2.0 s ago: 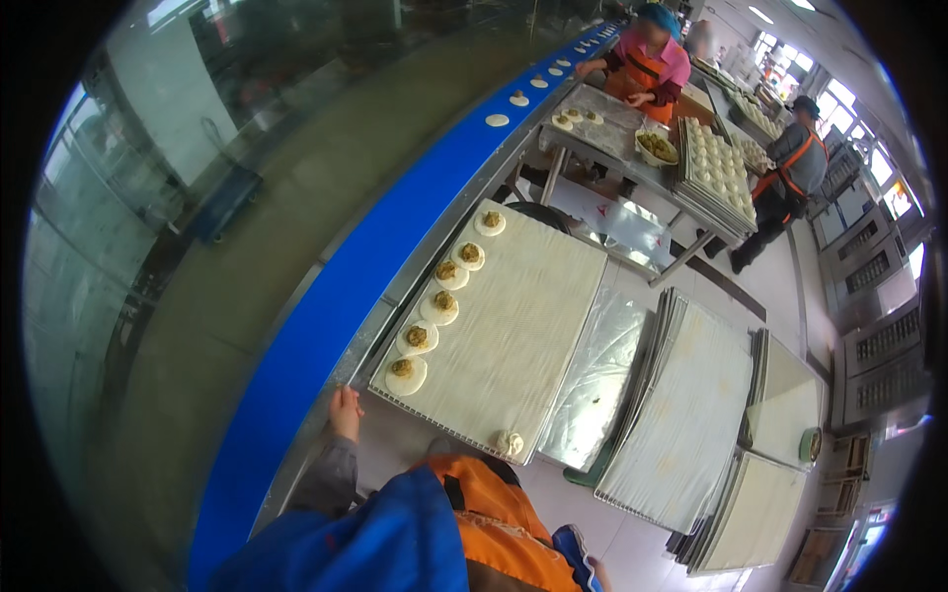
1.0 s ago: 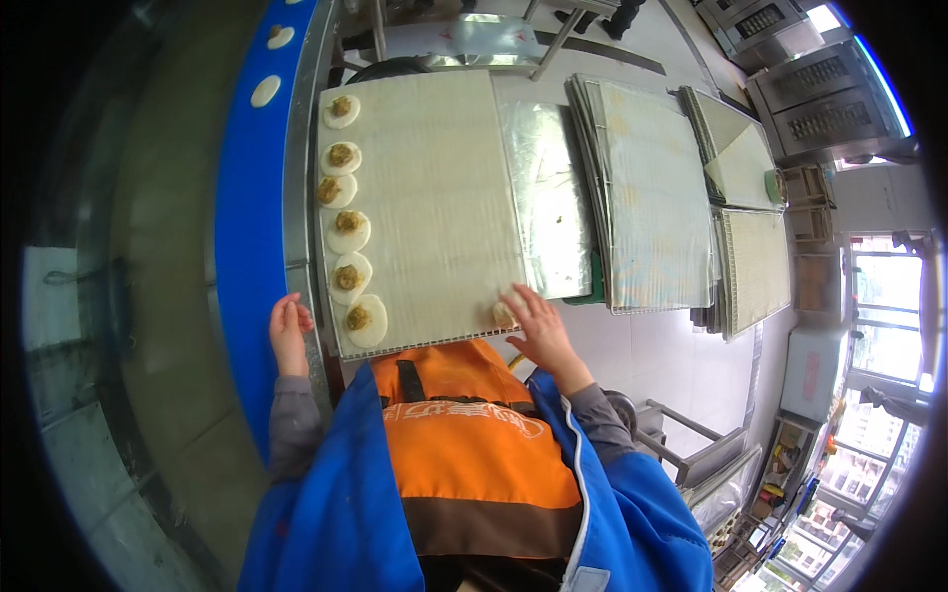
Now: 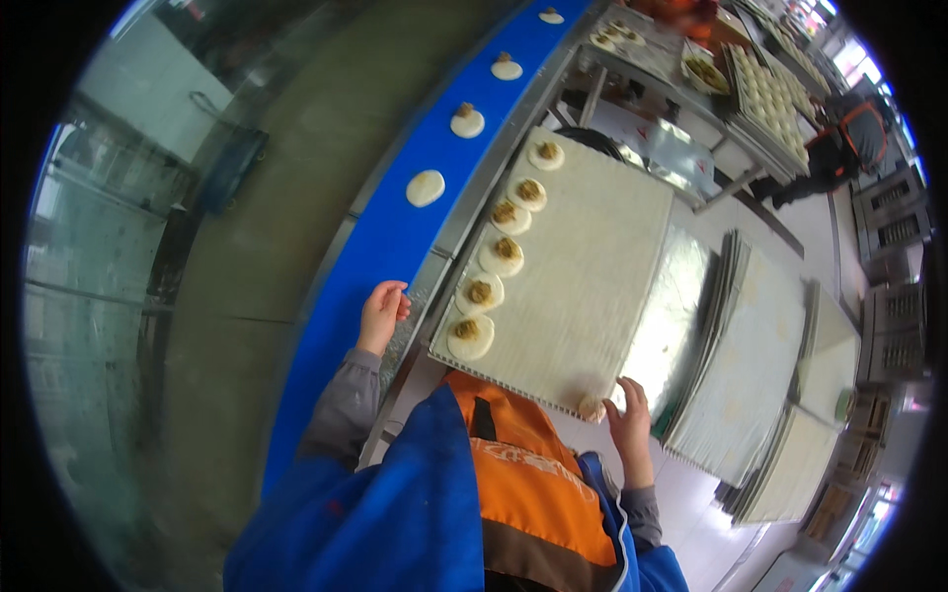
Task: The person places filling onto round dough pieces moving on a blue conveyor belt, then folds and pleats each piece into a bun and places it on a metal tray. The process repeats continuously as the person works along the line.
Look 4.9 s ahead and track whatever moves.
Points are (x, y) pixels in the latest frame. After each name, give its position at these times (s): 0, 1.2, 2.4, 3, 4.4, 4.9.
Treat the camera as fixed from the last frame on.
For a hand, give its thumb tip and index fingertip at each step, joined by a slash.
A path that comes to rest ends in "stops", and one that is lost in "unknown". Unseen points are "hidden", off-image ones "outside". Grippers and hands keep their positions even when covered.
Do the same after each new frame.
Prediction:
dough round with filling: (467, 123) (377, 253) (504, 376) (508, 359) stops
dough round with filling: (507, 70) (432, 170) (557, 387) stops
dough round with filling: (551, 16) (551, 16) (551, 16) (551, 16) (309, 369) (525, 313)
dough round with filling: hidden (491, 13) (491, 13) (491, 13) (388, 250) (559, 335)
left hand: (397, 290)/(405, 286) (392, 278)/(383, 255) (509, 384)/(507, 361) (415, 262)/(400, 239) (322, 409)/(321, 392) (534, 327)/(533, 306)
right hand: (605, 402)/(620, 381) (447, 159)/(436, 152) (561, 398)/(562, 381) (561, 316)/(560, 298) (405, 267)/(408, 247) (566, 349)/(568, 334)

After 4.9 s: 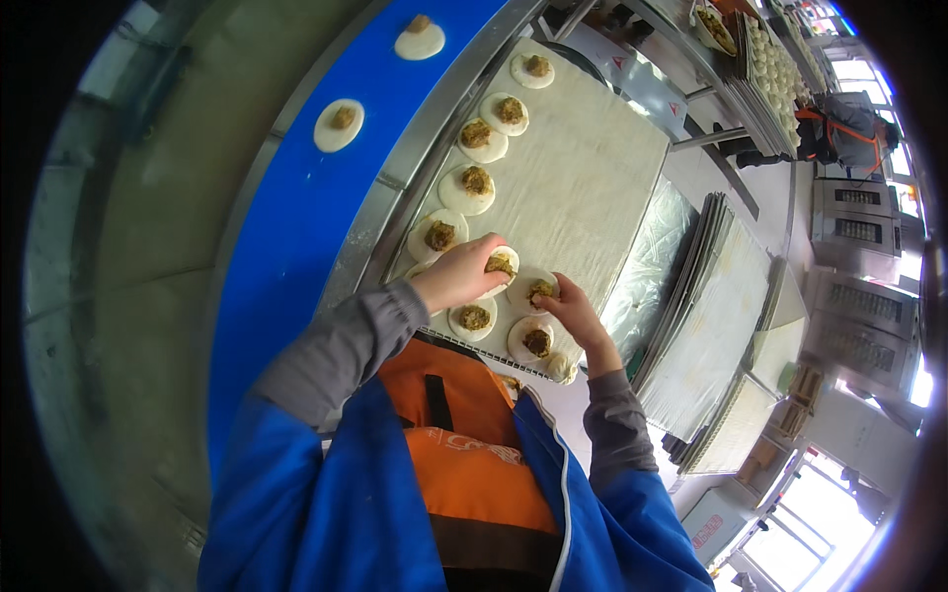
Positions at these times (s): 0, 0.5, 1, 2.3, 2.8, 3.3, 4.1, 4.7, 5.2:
dough round with filling: (338, 124) (338, 124) (267, 301) (474, 239) (517, 213) stops
dough round with filling: (419, 40) (419, 40) (320, 196) (577, 312) stops
dough round with filling: hidden outside outside outside outside (285, 281) (247, 402) (536, 260) (596, 264)
dough round with filling: hidden outside outside outside outside (363, 172) (288, 304) (552, 239) (552, 239)
left hand: (506, 281)/(503, 253) (449, 246)/(448, 215) (275, 321)/(263, 306) (479, 245)/(486, 216) (505, 218)/(508, 187) (283, 265)/(274, 246) (252, 406)/(237, 379) (537, 264)/(540, 234) (574, 260)/(580, 229)
right hand: (535, 301)/(536, 281) (526, 236)/(530, 208) (329, 192)/(319, 182) (571, 319)/(587, 294) (608, 260)/(609, 243) (344, 133)/(320, 122) (302, 325)/(297, 289) (578, 244)/(579, 227) (623, 259)/(628, 243)

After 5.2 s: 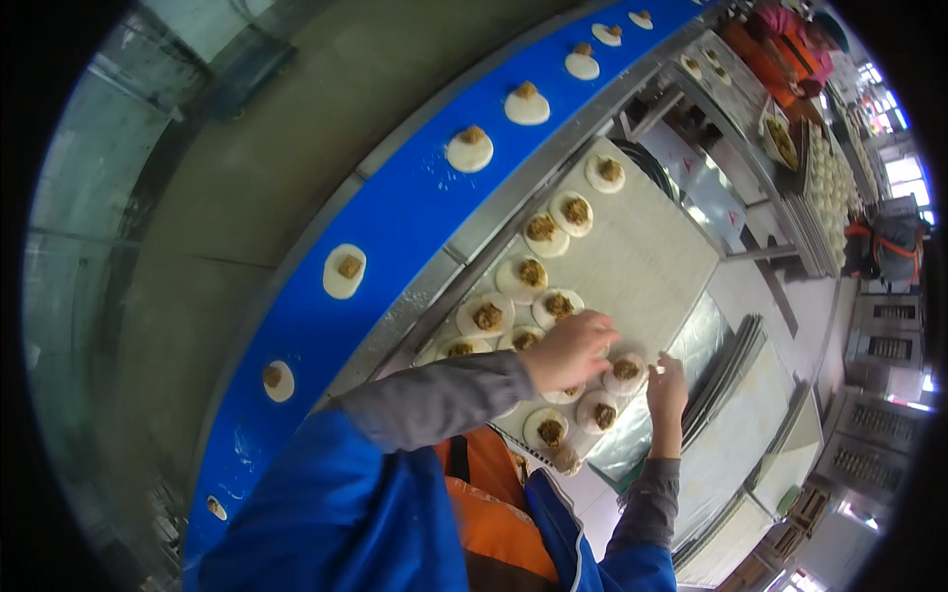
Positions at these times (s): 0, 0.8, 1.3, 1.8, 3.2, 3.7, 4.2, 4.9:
dough round with filling: (470, 149) (380, 259) (320, 333) (378, 314) (608, 241) stops
dough round with filling: (526, 105) (435, 194) (365, 269) (575, 274) stops
dough round with filling: (607, 34) (607, 34) (607, 34) (607, 34) (289, 341) (260, 402) (245, 386) (668, 238)
dough round with filling: (640, 19) (640, 19) (640, 19) (640, 19) (370, 265) (370, 283) (630, 207) (635, 203)
left hand: (604, 365)/(615, 337) (378, 271)/(380, 253) (311, 348)/(308, 321) (365, 318)/(384, 301) (298, 356)/(283, 336) (263, 407)/(255, 397) (241, 386)/(241, 370) (598, 244)/(607, 220)
right hand: (653, 368)/(660, 353) (446, 197)/(446, 177) (369, 292)/(372, 264) (573, 278)/(585, 263) (371, 272)/(367, 244) (380, 296)/(389, 271) (634, 201)/(643, 197) (669, 238)/(666, 231)

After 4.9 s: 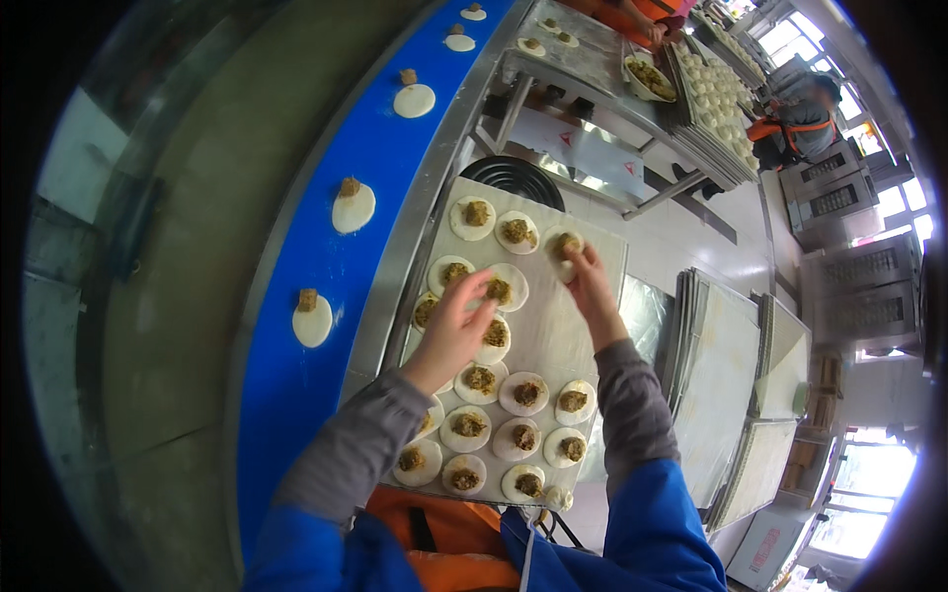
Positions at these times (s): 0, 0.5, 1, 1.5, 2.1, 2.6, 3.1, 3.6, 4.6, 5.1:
dough round with filling: (311, 320) (292, 405) (286, 483) (280, 544) (501, 328) (559, 287) stops
dough round with filling: (353, 207) (353, 207) (296, 386) (352, 393) (597, 253) (601, 256) stops
dough round with filling: (459, 41) (459, 41) (459, 41) (459, 41) (459, 41) (459, 41) (319, 444) (289, 518) (288, 571) (545, 342)
dough round with filling: (472, 13) (472, 13) (472, 13) (472, 13) (472, 13) (472, 13) (339, 322) (309, 413) (592, 299) (598, 308)
left hand: (489, 308)/(489, 277) (299, 398)/(284, 376) (289, 494)/(274, 476) (279, 539)/(268, 528) (505, 332)/(498, 307) (554, 297)/(552, 273) (304, 413)/(292, 397) (292, 515)/(286, 499) (286, 572)/(277, 556) (556, 360)/(552, 340)
right hand: (566, 249)/(562, 239) (417, 268)/(397, 241) (304, 384)/(297, 359) (377, 396)/(370, 374) (604, 255)/(616, 251) (601, 280)/(602, 260) (316, 331)/(295, 319) (305, 418)/(299, 400) (602, 301)/(614, 286) (621, 394)/(626, 379)

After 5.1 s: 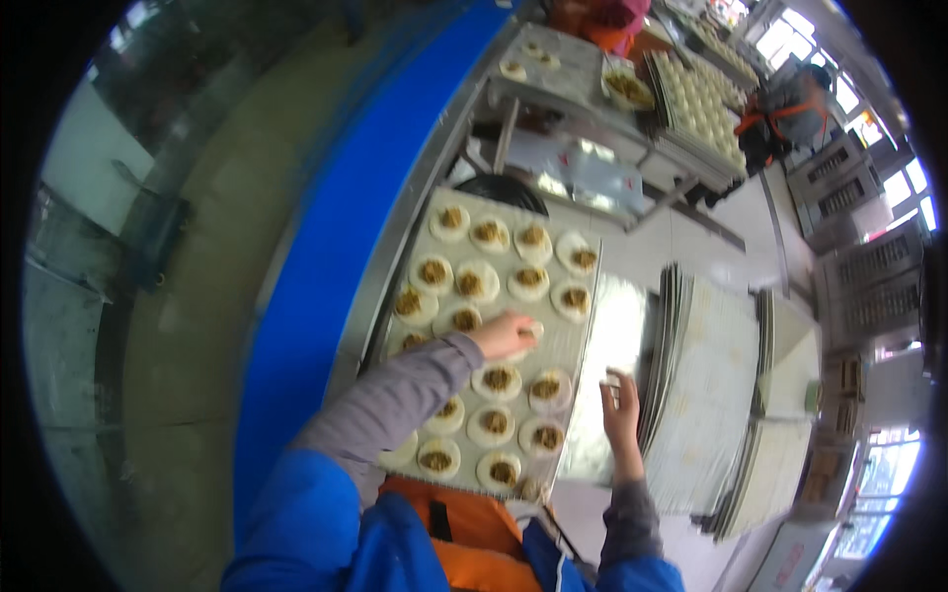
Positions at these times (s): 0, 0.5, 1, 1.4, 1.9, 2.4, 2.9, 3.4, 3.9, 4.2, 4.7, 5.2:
dough round with filling: hidden hidden hidden hidden (546, 97) (546, 97) (546, 97) (546, 97) (383, 177) (359, 212) (325, 281) (466, 330)
green cloth: hidden hidden hidden (616, 470) (616, 470) (592, 494) (601, 490) (601, 490) hidden hidden hidden hidden
left hand: (533, 349)/(531, 332) (516, 349)/(516, 333) (507, 380)/(513, 355) (476, 512)/(482, 498) (545, 516)/(543, 493) (565, 497)/(567, 492) (428, 479)/(444, 460) (332, 257)/(341, 253) (378, 159)/(368, 151) (365, 204)/(362, 192) (326, 287)/(323, 274) (448, 328)/(463, 301)
right hand: (603, 386)/(607, 371) (595, 418)/(600, 404) (576, 465)/(576, 462) (597, 512)/(594, 495) (569, 474)/(575, 465) (576, 507)/(576, 500) (578, 527)/(577, 522) (578, 428)/(575, 420) (593, 496)/(596, 486) (590, 482)/(588, 478) (585, 441)/(584, 433) (573, 472)/(574, 463)

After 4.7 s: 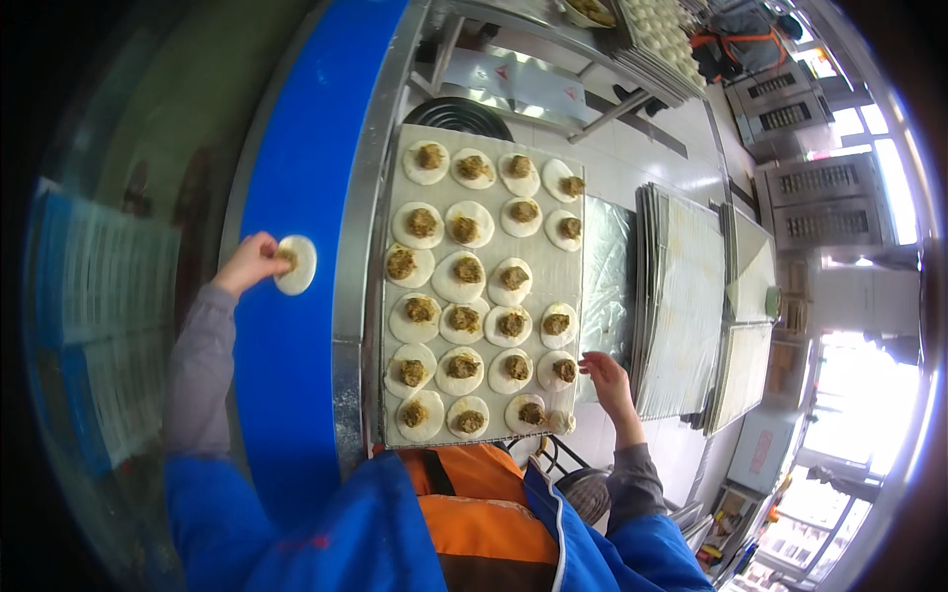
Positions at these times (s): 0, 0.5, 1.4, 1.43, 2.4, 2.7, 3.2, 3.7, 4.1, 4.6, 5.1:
metal tray with cloth liner: (486, 284) (486, 284) (486, 284) (486, 284) (507, 304) (424, 319) (232, 279) stops
dough round with filling: (293, 265) (487, 291) (556, 275) (556, 275) (556, 275) (556, 275) hidden hidden hidden hidden hidden
dough round with filling: hidden (385, 55) (385, 55) (385, 55) (385, 55) (385, 55) (385, 55) (138, 342) (120, 369) (88, 399) (87, 345)
dough round: hidden hidden hidden hidden (153, 249) (153, 249) (153, 249) (153, 249) (153, 249) (151, 322) (175, 271)
lump of brown filling: hidden hidden hidden hidden (284, 124) (284, 124) (284, 124) (284, 124) (171, 278) (161, 318) (195, 270)
left hand: (287, 266)/(279, 251) (457, 288)/(460, 252) (338, 381)/(331, 366) (337, 384)/(331, 370) (372, 341)/(371, 331) (385, 318)/(392, 312) (324, 331)/(325, 316) (146, 329)/(134, 321) (139, 362)/(133, 355) (163, 432)/(156, 426) (139, 380)/(139, 364)
right hand: (589, 366)/(586, 358) (576, 394)/(575, 385) (558, 388)/(561, 390) (558, 388)/(560, 391) (578, 397)/(573, 400) (555, 408)/(565, 397) (560, 386)/(557, 392) (194, 292)/(191, 282) (149, 285)/(148, 281) (151, 325)/(156, 302) (177, 273)/(183, 262)

